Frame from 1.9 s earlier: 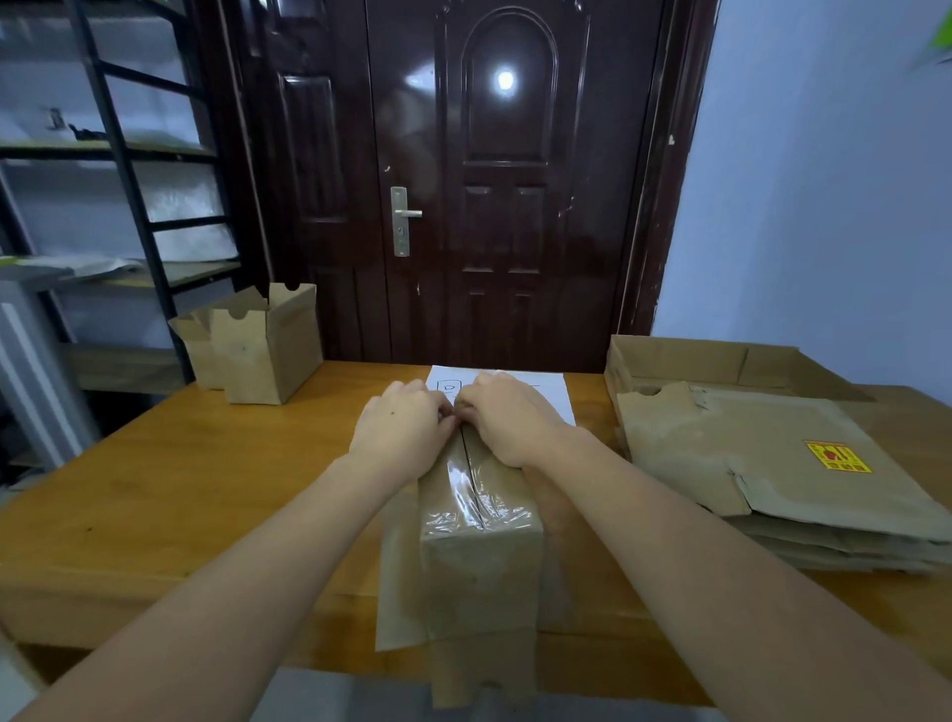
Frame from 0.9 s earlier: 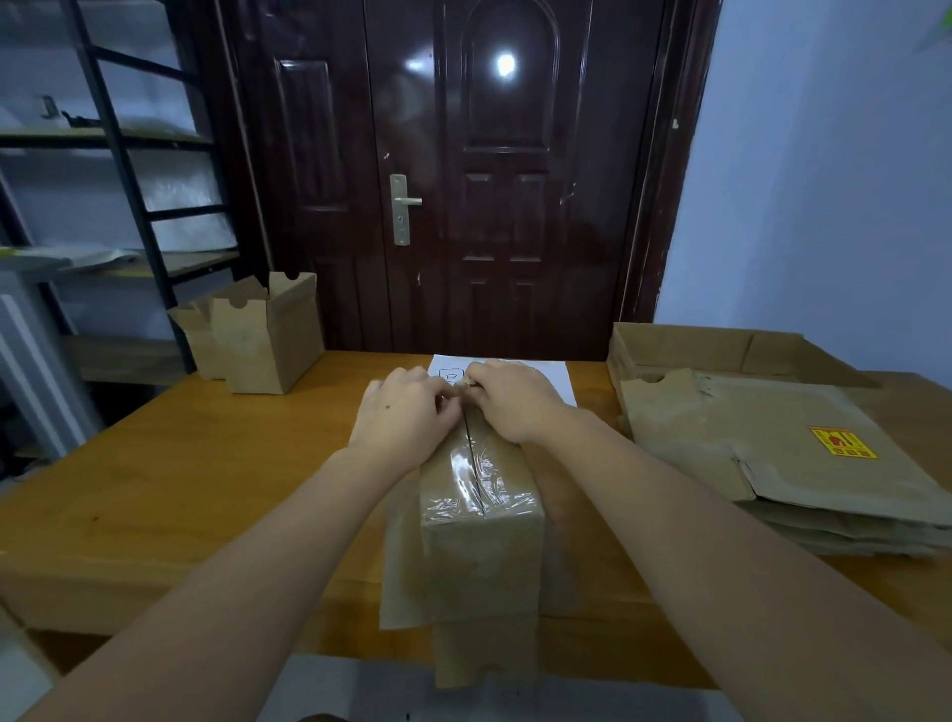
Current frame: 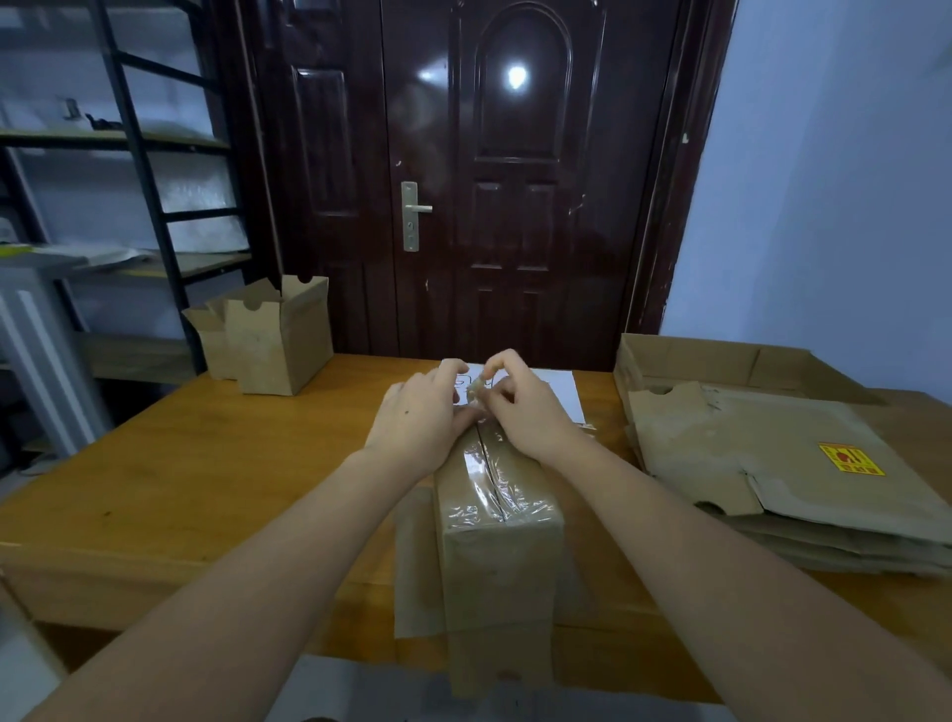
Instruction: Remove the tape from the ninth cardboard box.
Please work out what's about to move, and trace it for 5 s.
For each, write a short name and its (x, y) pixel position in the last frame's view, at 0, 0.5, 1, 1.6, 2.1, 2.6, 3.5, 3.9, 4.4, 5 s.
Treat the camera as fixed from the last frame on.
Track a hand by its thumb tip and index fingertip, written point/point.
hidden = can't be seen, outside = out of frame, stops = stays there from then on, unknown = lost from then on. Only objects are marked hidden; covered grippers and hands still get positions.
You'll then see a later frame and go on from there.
small brown cardboard box: (497, 539) (497, 537) (495, 536) (502, 531) (505, 522) (499, 514) (501, 508) (498, 507) (503, 514) (500, 506)
strip of clear packing tape: (492, 476) (493, 480) (493, 483) (496, 478) (499, 472) (495, 467) (500, 464) (499, 457) (513, 473) (510, 466)
left hand: (486, 400)/(466, 372) (488, 409)/(476, 387) (482, 398)/(470, 407) (485, 421)/(467, 421) (477, 416)/(475, 409) (475, 420)/(476, 428) (493, 440)/(473, 457) (511, 463)/(508, 433) (508, 455)/(480, 475) (507, 477)/(495, 440)
right hand: (483, 387)/(484, 382) (487, 406)/(482, 404) (490, 422)/(485, 405) (491, 422)/(489, 412) (500, 428)/(501, 432) (494, 431)/(499, 436) (507, 445)/(495, 437) (513, 451)/(520, 465) (528, 461)/(525, 479) (522, 465)/(525, 468)

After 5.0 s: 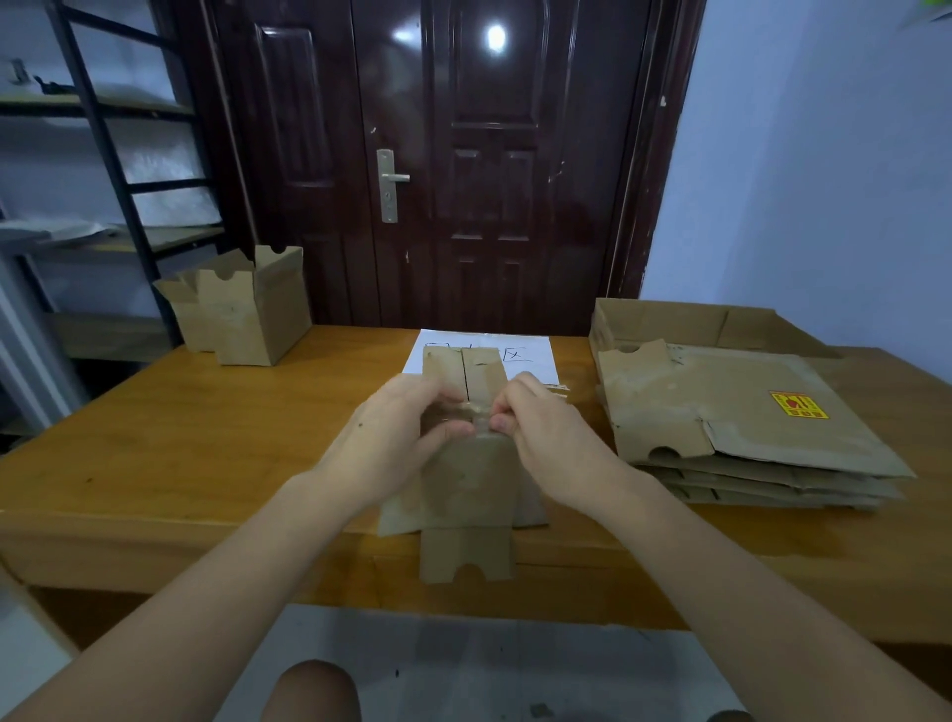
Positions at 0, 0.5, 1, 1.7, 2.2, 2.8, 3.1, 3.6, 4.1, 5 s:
small brown cardboard box: (469, 454) (465, 453) (466, 450) (471, 441) stops
strip of clear packing tape: (478, 417) (474, 417) (478, 416) (509, 401) (527, 398) (511, 400) (509, 391) (514, 390) (524, 396) (517, 403)
left hand: (473, 425)/(464, 394) (463, 409)/(454, 414) (473, 403)/(457, 409) (511, 415)/(502, 391) (515, 395)/(516, 396) (505, 404)/(491, 401) (506, 387)/(488, 392) (517, 397)/(495, 395) (519, 393)/(502, 399) (522, 411)/(509, 396)
right hand: (489, 416)/(493, 418) (484, 417)/(483, 419) (480, 410)/(485, 411) (526, 405)/(513, 383) (520, 412)/(518, 394) (515, 397)/(515, 388) (530, 396)/(517, 383) (538, 393)/(521, 382) (527, 415)/(519, 401) (524, 406)/(524, 402)

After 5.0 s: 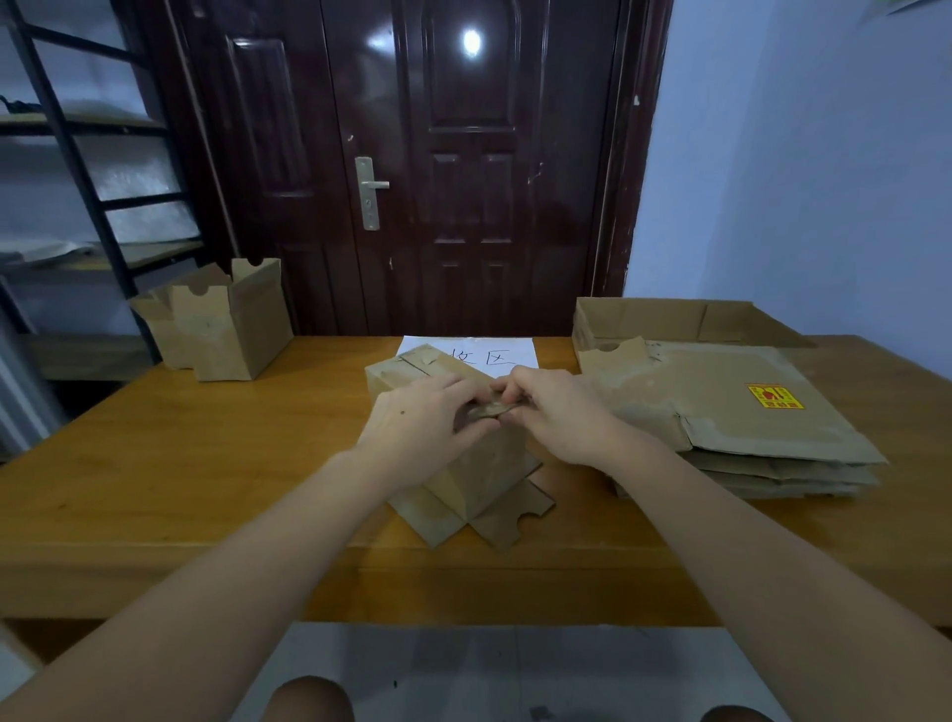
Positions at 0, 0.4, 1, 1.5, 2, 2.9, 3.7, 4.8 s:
small brown cardboard box: (452, 442) (451, 442) (452, 441) (451, 441) (448, 439) (445, 439) (431, 447) (432, 441)
strip of clear packing tape: (494, 408) (498, 411) (506, 406) (492, 406) (508, 426) (503, 417) (527, 408) (525, 407)
left hand: (498, 416)/(486, 401) (497, 411)/(491, 396) (492, 406)/(487, 408) (497, 424)/(491, 407) (484, 422)/(494, 419) (485, 428)/(495, 418) (522, 415)/(504, 400) (502, 406)/(501, 418)
right hand: (502, 411)/(501, 406) (501, 425)/(505, 419) (497, 426)/(503, 411) (498, 412)/(496, 419) (491, 450)/(484, 403) (499, 415)/(499, 417) (537, 421)/(517, 399) (510, 417)/(501, 401)

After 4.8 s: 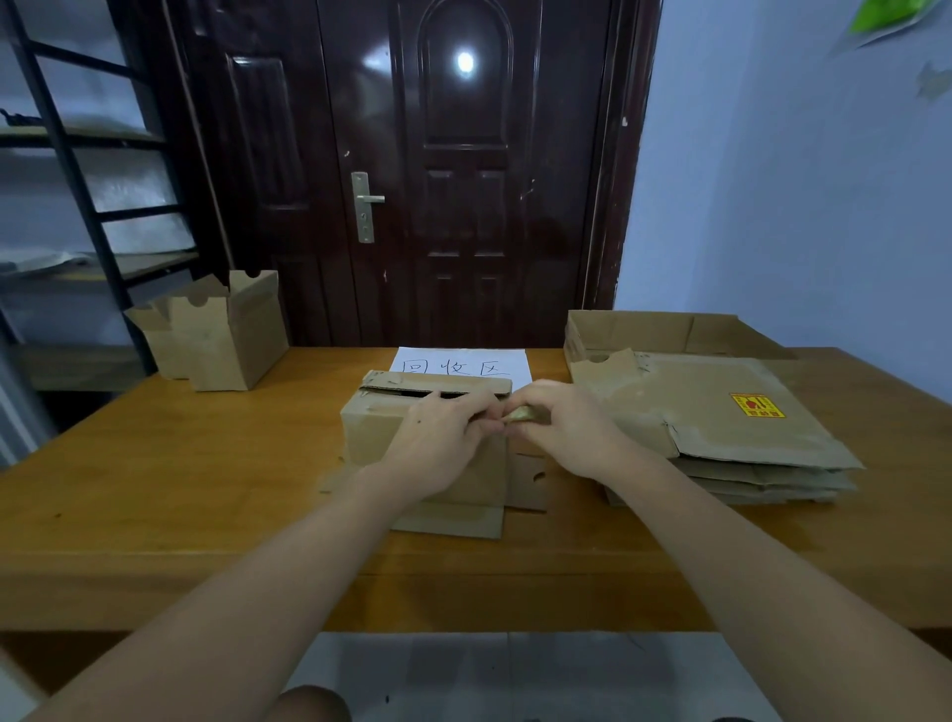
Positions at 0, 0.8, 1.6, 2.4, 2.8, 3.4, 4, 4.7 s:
strip of clear packing tape: (519, 415) (518, 419) (517, 392) (522, 372) (542, 365) (562, 358) (613, 339) (594, 353)
left hand: (497, 415)/(496, 426) (496, 442)/(501, 406) (500, 414)/(499, 417) (511, 373)/(511, 376) (526, 347)/(524, 351) (546, 359)/(570, 352) (572, 359)/(563, 327) (557, 356)/(550, 337)
right hand: (505, 426)/(496, 410) (508, 428)/(502, 427) (506, 398)/(497, 388) (504, 390)/(515, 369) (544, 366)/(539, 353) (560, 365)/(563, 345) (629, 344)/(624, 333) (603, 339)/(604, 345)

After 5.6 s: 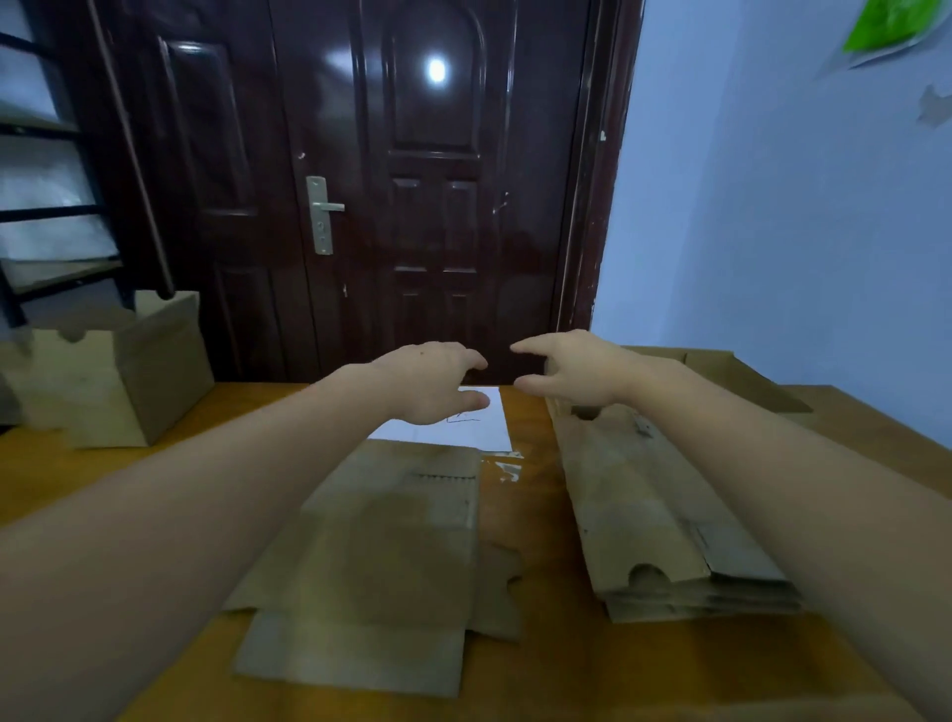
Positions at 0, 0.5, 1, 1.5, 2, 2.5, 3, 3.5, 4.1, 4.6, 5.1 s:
small brown cardboard box: (375, 551) (366, 547) (393, 544) (399, 538) (400, 549) (399, 559) (398, 562) (401, 563) (405, 553) (395, 560) (389, 556)
left hand: (487, 396)/(485, 356) (348, 507)/(332, 454) (309, 483)/(326, 473) (274, 467)/(286, 451) (291, 514)/(290, 468) (296, 552)/(290, 464) (292, 544)/(316, 487) (307, 554)/(324, 474) (317, 574)/(314, 433) (352, 472)/(322, 436) (308, 445)/(304, 421)
right hand: (513, 379)/(511, 340) (378, 540)/(389, 445) (427, 484)/(426, 446) (498, 448)/(474, 441) (490, 488)/(476, 442) (457, 525)/(473, 441) (462, 516)/(454, 476) (460, 521)/(455, 453) (457, 538)/(456, 428) (433, 484)/(457, 425) (488, 434)/(468, 451)

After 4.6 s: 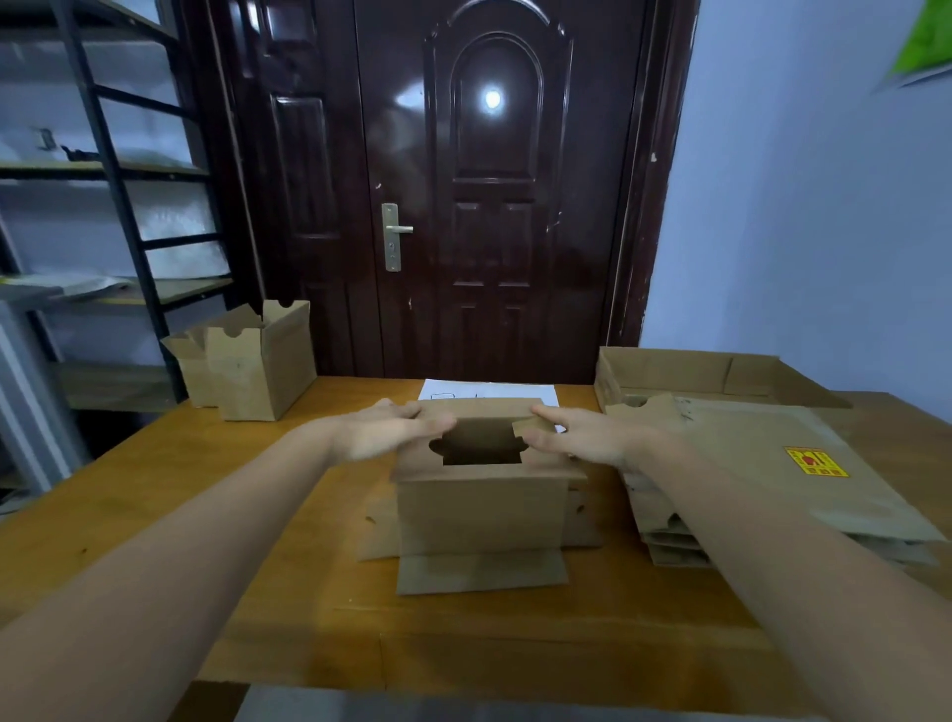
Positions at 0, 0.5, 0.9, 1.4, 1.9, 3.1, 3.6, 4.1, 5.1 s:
small brown cardboard box: (482, 499) (479, 493) (477, 484) (478, 480) (477, 451) (465, 551) (464, 552) (572, 410) (743, 494)
left hand: (456, 424)/(425, 405) (424, 405)/(415, 392) (367, 438)/(357, 439) (367, 501)/(345, 451) (425, 429)/(372, 362) (415, 583)/(401, 487) (413, 588)/(403, 482) (525, 439)/(486, 345) (692, 495)/(678, 451)
right hand: (515, 436)/(528, 401) (556, 402)/(540, 415) (587, 432)/(576, 409) (586, 471)/(585, 429) (539, 439)/(542, 415) (534, 581)/(536, 478) (531, 591)/(540, 480) (656, 448)/(669, 343) (800, 495)/(793, 473)

